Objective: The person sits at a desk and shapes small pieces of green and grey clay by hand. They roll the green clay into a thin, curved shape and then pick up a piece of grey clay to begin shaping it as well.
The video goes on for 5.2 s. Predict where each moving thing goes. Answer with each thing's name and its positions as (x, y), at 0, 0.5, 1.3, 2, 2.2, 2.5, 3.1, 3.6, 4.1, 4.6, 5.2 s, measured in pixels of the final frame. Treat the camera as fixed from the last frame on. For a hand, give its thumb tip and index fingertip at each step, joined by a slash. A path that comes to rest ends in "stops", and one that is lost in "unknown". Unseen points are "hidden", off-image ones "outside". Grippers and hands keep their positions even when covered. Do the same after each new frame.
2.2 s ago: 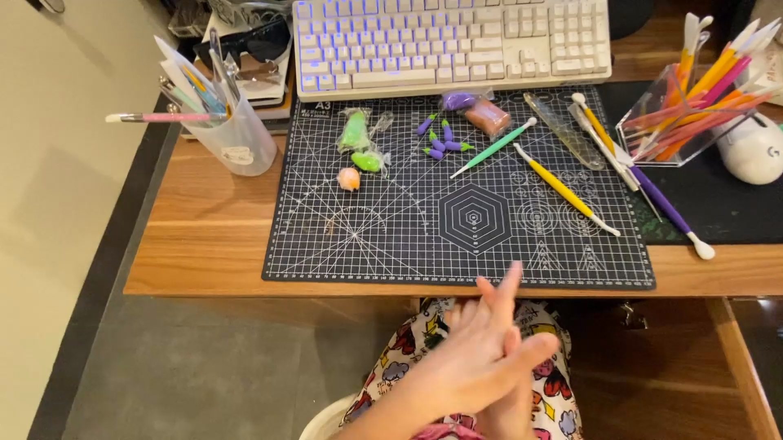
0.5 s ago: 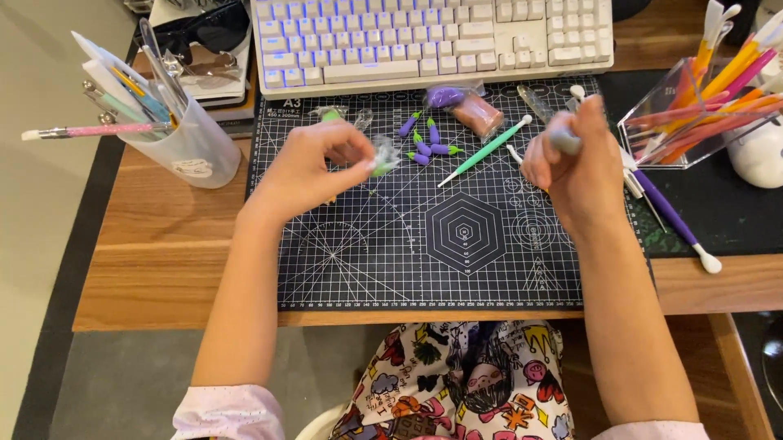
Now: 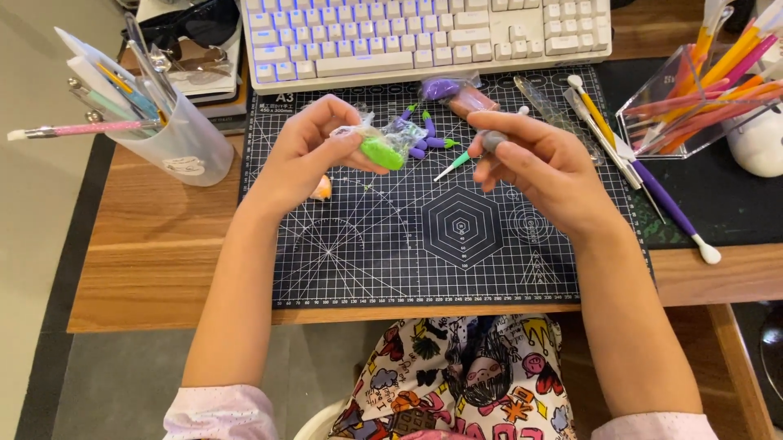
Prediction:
bright green clay in plastic wrap: (382, 150) (371, 165) (369, 168) (367, 171) (367, 171) (367, 171) (367, 171) (367, 171) (374, 172) (380, 173) (409, 164)
grey clay lump: (493, 142) (483, 156) (452, 181) (499, 175) (510, 174) (510, 174) (506, 178) stops
left hand: (357, 136)/(361, 130) (363, 160)/(386, 128) (447, 184)/(437, 171) (381, 123)/(362, 157) (409, 142)/(392, 165) (466, 206)/(458, 197) (422, 157)/(427, 152) (394, 139)/(376, 87) (437, 189)/(451, 152) (382, 186)/(382, 164) (418, 188)/(418, 146)
right hand: (502, 145)/(473, 115) (474, 168)/(464, 123) (445, 189)/(432, 188) (504, 186)/(515, 172) (530, 168)/(520, 152) (476, 214)/(465, 211) (525, 179)/(525, 172) (508, 183)/(506, 150) (431, 195)/(431, 188) (423, 210)/(430, 210) (416, 216)/(415, 209)

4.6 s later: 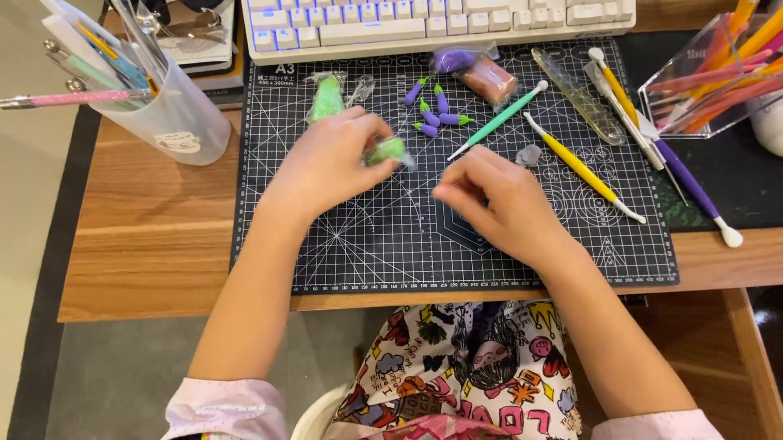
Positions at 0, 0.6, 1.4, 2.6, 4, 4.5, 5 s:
bright green clay in plastic wrap: (388, 150) (422, 139) (430, 145) (445, 153) (397, 97) (386, 118) (387, 122)
small green clay piece: hidden hidden hidden hidden (480, 135) (470, 169) (462, 199)
left hand: (391, 165)/(390, 141) (431, 165)/(431, 121) (435, 161)/(444, 132) (460, 172)/(461, 143) (392, 117)/(408, 90) (370, 115)/(406, 123) (370, 121)/(405, 127)
right hand: (435, 189)/(443, 189) (430, 196)/(429, 188) (444, 171)/(438, 161) (461, 159)/(461, 150) (494, 143)/(476, 139) (457, 165)/(458, 172) (465, 206)/(459, 191)

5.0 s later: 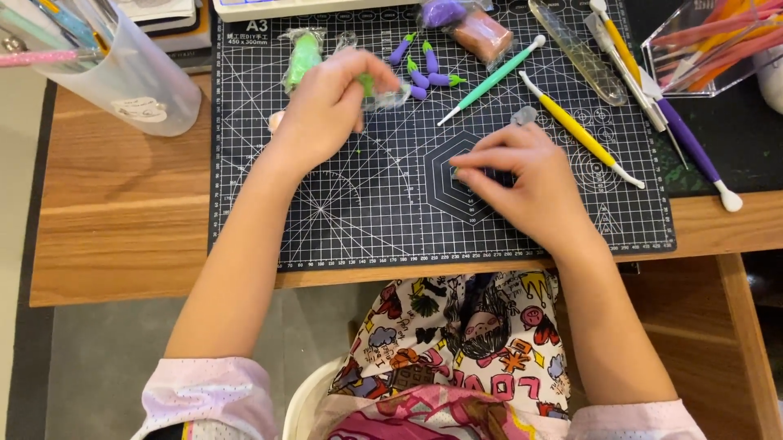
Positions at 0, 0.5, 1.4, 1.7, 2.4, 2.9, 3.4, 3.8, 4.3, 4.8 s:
bright green clay in plastic wrap: (371, 86) (400, 108) (377, 86) (362, 78) (346, 64) (376, 98) (339, 73) (385, 56) (368, 87) (368, 87)
small green clay piece: (454, 170) (445, 176) (445, 176) (445, 174) (444, 172) (444, 171) (444, 171) (444, 171) (472, 204) (503, 240)
left hand: (351, 84)/(391, 90) (395, 107)/(427, 73) (382, 94)/(403, 95) (341, 66)/(371, 83) (345, 75)/(367, 52) (374, 105)/(396, 91) (339, 90)/(343, 46) (390, 68)/(381, 36) (362, 64)/(342, 7) (516, 279)/(520, 268)
right hand: (458, 177)/(450, 161) (470, 140)/(469, 137) (469, 137)/(462, 141) (456, 174)/(449, 168) (448, 170)/(466, 176) (429, 82)/(411, 52) (353, 99)/(361, 83) (390, 86)/(413, 33) (450, 168)/(459, 165) (508, 241)/(499, 249)

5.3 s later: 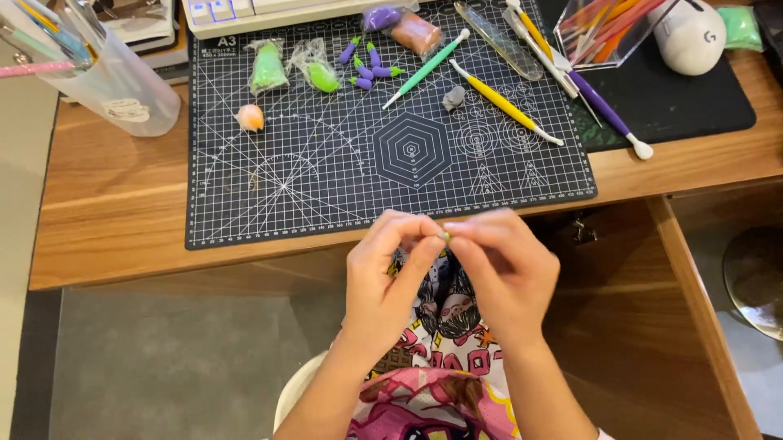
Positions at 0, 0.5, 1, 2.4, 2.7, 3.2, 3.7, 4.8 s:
small green clay piece: (445, 236) (489, 294) (521, 393) outside outside outside outside outside
left hand: (437, 234)/(444, 235) (487, 294)/(490, 300) (518, 420)/(527, 419) outside outside outside outside outside
right hand: (449, 236)/(448, 231) (502, 294)/(501, 289) (521, 398)/(526, 387) outside outside outside outside outside

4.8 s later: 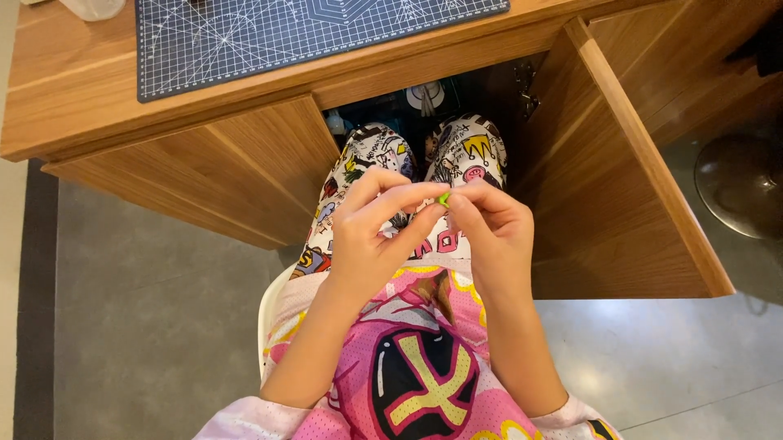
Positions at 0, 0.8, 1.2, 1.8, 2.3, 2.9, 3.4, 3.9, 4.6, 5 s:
left hand: (441, 203)/(442, 188) (436, 201)/(450, 194) (430, 195)/(444, 195) (433, 200)/(442, 194) (428, 195)/(442, 189) (437, 208)/(452, 203) (430, 193)/(444, 208) (427, 188)/(433, 188) (438, 196)/(441, 183) (443, 204)/(445, 194)
right hand: (449, 200)/(443, 202) (455, 186)/(451, 181) (451, 197)/(443, 191) (444, 191)/(447, 190) (452, 199)/(445, 188) (450, 192)/(454, 194) (428, 206)/(435, 190) (455, 185)/(441, 187) (446, 207)/(444, 198) (462, 202)/(455, 209)

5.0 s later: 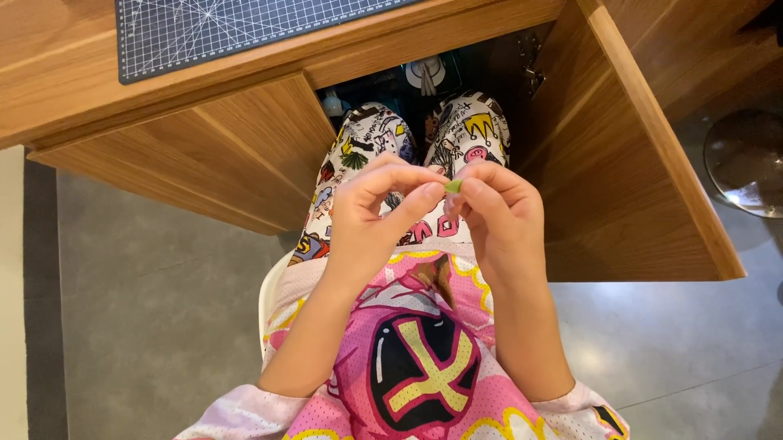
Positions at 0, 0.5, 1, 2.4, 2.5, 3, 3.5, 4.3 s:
small green clay piece: (453, 186) (454, 188) (443, 179) (430, 171) (429, 172) (435, 169) (425, 174) (433, 176)
left hand: (441, 188)/(444, 178) (442, 189)/(445, 175) (438, 176)/(442, 168) (423, 170)/(429, 157) (422, 168)/(428, 155) (429, 177)/(429, 165) (418, 164)/(424, 178) (426, 173)/(436, 174)
right hand: (462, 186)/(455, 193) (468, 186)/(454, 196) (450, 174)/(449, 173) (437, 173)/(426, 167) (436, 173)/(428, 166) (438, 172)/(424, 177) (423, 178)/(427, 167) (440, 177)/(439, 165)

